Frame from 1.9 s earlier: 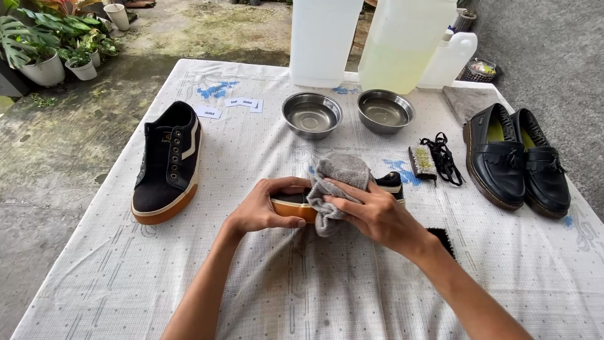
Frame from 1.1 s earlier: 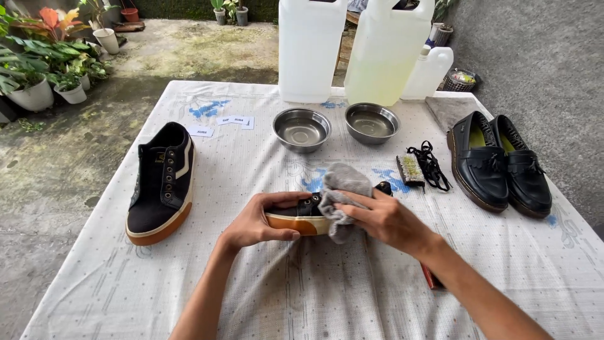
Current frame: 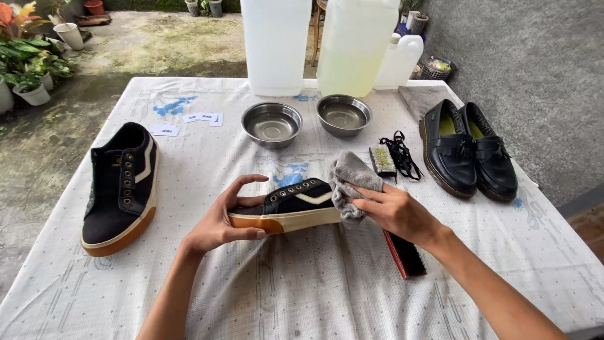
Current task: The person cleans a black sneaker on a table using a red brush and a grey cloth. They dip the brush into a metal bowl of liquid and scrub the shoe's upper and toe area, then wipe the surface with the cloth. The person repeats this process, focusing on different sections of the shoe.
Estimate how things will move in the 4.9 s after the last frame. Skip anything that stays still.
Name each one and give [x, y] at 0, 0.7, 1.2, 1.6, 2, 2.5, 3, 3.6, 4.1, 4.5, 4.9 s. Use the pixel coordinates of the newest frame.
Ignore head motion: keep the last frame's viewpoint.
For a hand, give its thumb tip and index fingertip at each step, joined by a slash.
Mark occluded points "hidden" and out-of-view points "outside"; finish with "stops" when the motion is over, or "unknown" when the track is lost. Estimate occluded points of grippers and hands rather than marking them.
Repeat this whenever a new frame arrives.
black sneaker with white stripe: [294, 207] [300, 201] [292, 203] [294, 203] [295, 206] [299, 207] [302, 196] [299, 197] [302, 196] [312, 209] [312, 228]
grey cloth: [353, 185] [365, 184] [334, 181] [299, 192] [350, 190] [341, 194] [390, 198] [375, 192] [422, 194] [439, 203] [423, 194]
left hand: [265, 240]/[267, 180] [267, 238]/[270, 179] [267, 237]/[266, 167] [266, 238]/[261, 163] [268, 243]/[273, 168] [273, 245]/[283, 180] [265, 239]/[269, 178] [258, 234]/[260, 172] [262, 231]/[266, 177] [278, 246]/[286, 189] [278, 265]/[286, 222]
right hand: [359, 209]/[352, 207] [367, 193]/[359, 186] [327, 193]/[322, 183] [273, 216]/[263, 207] [375, 184]/[370, 180] [332, 212]/[315, 200] [401, 195]/[387, 184] [376, 200]/[368, 193] [440, 169]/[440, 156] [437, 176]/[446, 175] [417, 185]/[428, 164]

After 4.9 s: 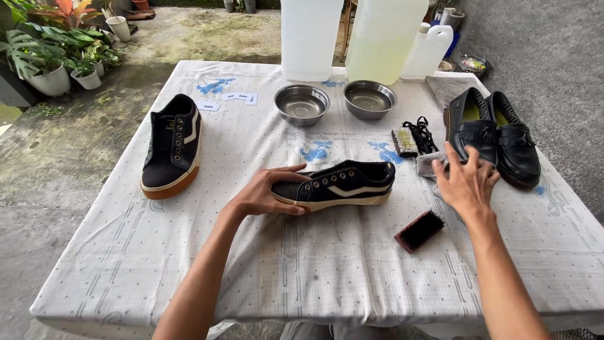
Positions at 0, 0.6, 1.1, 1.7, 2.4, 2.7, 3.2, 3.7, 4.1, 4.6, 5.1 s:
black sneaker with white stripe: [335, 186] [333, 194] [333, 188] [338, 176] [346, 183] [347, 179] [342, 180] [364, 175] [408, 215] [401, 217] [376, 196]
grey cloth: [442, 170] [460, 185] stops
left hand: [304, 214]/[312, 181] [300, 226]/[292, 182] [302, 214]/[290, 177] [306, 205]/[290, 157] [302, 195]/[288, 164] [307, 201]/[286, 161] [305, 205]/[280, 164] [329, 226]/[306, 172] [376, 278]/[383, 271] [398, 324]/[380, 202] [360, 282]/[350, 191]
right hand: [436, 161]/[448, 143] [336, 206]/[339, 168] [357, 202]/[371, 159] [373, 181]/[394, 155] [384, 176]/[407, 174] [381, 178]/[411, 164] [377, 194]/[418, 149] [407, 172]/[427, 140] [438, 168]/[443, 131] [438, 177]/[440, 139] [420, 168]/[428, 137]

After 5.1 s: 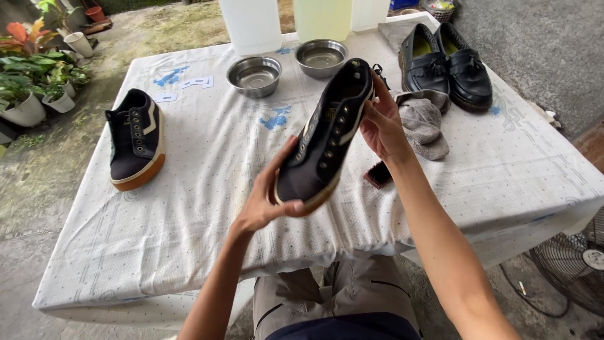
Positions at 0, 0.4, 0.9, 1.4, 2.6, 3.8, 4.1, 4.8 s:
black sneaker with white stripe: [324, 139] [300, 123] [294, 117] [287, 143] [271, 117] [288, 147] [285, 148] [288, 153]
left hand: [308, 212]/[295, 137] [268, 161]/[268, 125] [231, 127]/[241, 131] [238, 130]/[239, 120] [216, 128]/[196, 107] [265, 156]/[267, 155] [267, 157]/[266, 159] [281, 171]/[254, 174]
right hand: [366, 106]/[370, 74] [331, 113]/[354, 81] [321, 122]/[340, 92] [284, 179]/[320, 121] [309, 136]/[326, 91] [294, 110]/[272, 85] [305, 132]/[298, 106] [382, 187]/[395, 154]

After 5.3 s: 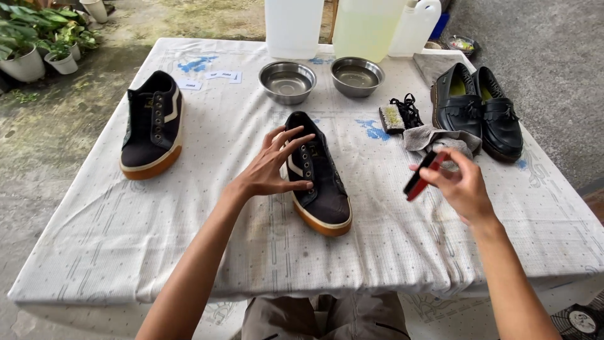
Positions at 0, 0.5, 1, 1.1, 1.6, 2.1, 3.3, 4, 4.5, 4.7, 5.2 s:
red brush with black bristles: [426, 174] [363, 116] [366, 57] [366, 55] [354, 59] [352, 63] [360, 50] [359, 47] [373, 8] [359, 45] [365, 33]
left hand: [315, 190]/[314, 136] [315, 174]/[307, 136] [314, 172]/[306, 140] [313, 171]/[308, 141] [314, 180]/[317, 137] stops
right hand: [412, 174]/[418, 160] [378, 124]/[364, 112] [361, 73]/[382, 49] [358, 70]/[379, 53] [343, 74]/[370, 70] [341, 78]/[368, 74] [349, 65]/[369, 58] [346, 60]/[364, 60] [366, 12]/[382, 12] [348, 56]/[364, 57] [355, 38]/[366, 40]

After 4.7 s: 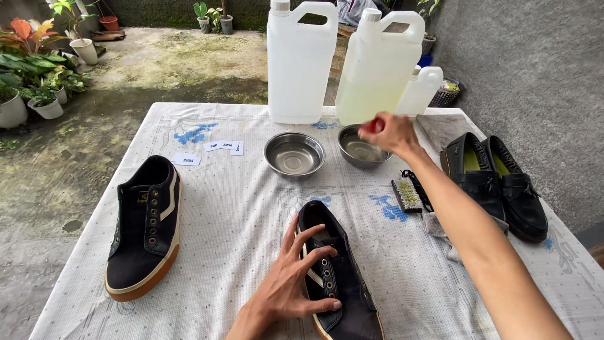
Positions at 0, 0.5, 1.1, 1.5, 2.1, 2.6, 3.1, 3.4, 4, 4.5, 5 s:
black sneaker with white stripe: [343, 274] [343, 274] [343, 274] [343, 274] [343, 274] [336, 285] [333, 285] [334, 282] [327, 295] stops
red brush with black bristles: [373, 127] [379, 116] [408, 64] [378, 127] [395, 210] [390, 327] [374, 331] [388, 322] [390, 323] [407, 292] [383, 321]
left hand: [340, 307]/[337, 255] [340, 307]/[337, 255] [340, 306]/[338, 254] [341, 305]/[337, 256] [341, 312]/[332, 254] [334, 296]/[325, 256] [336, 278]/[323, 235] [342, 279]/[318, 246] [342, 289]/[333, 242] [345, 276]/[326, 257] [348, 279]/[322, 265]
right hand: [358, 131]/[374, 129] [365, 115]/[375, 113] [396, 62]/[404, 57] [363, 132]/[379, 116] [416, 215]/[385, 197] outside/[388, 301] outside/[369, 314] outside/[396, 293] outside/[386, 293] [394, 316]/[408, 268] outside/[376, 299]

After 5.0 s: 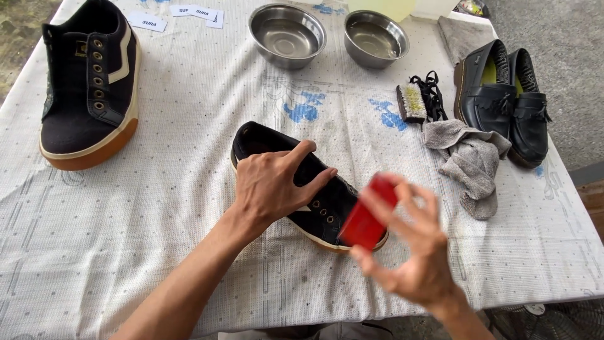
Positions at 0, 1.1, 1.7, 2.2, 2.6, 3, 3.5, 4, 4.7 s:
black sneaker with white stripe: [308, 189] [309, 192] [308, 192] [310, 194] [311, 194] [310, 194] [312, 194] [320, 192] [319, 196]
red brush with black bristles: [369, 213] [366, 210] [356, 218] [391, 193] [399, 187] [378, 202] [386, 211] [396, 209] [380, 217]
left hand: [334, 173]/[307, 158] [334, 176]/[306, 162] [335, 177]/[308, 160] [329, 175]/[307, 160] [336, 178]/[305, 162] [336, 182]/[318, 153] [336, 183]/[286, 164] [339, 227]/[327, 148] [322, 231]/[355, 188]
right hand: [354, 250]/[365, 191] [350, 242]/[357, 198] [333, 251]/[351, 201] [365, 222]/[388, 178] [369, 220]/[393, 172] [351, 223]/[384, 181] [359, 233]/[389, 193] [368, 232]/[400, 192] [354, 249]/[378, 201]

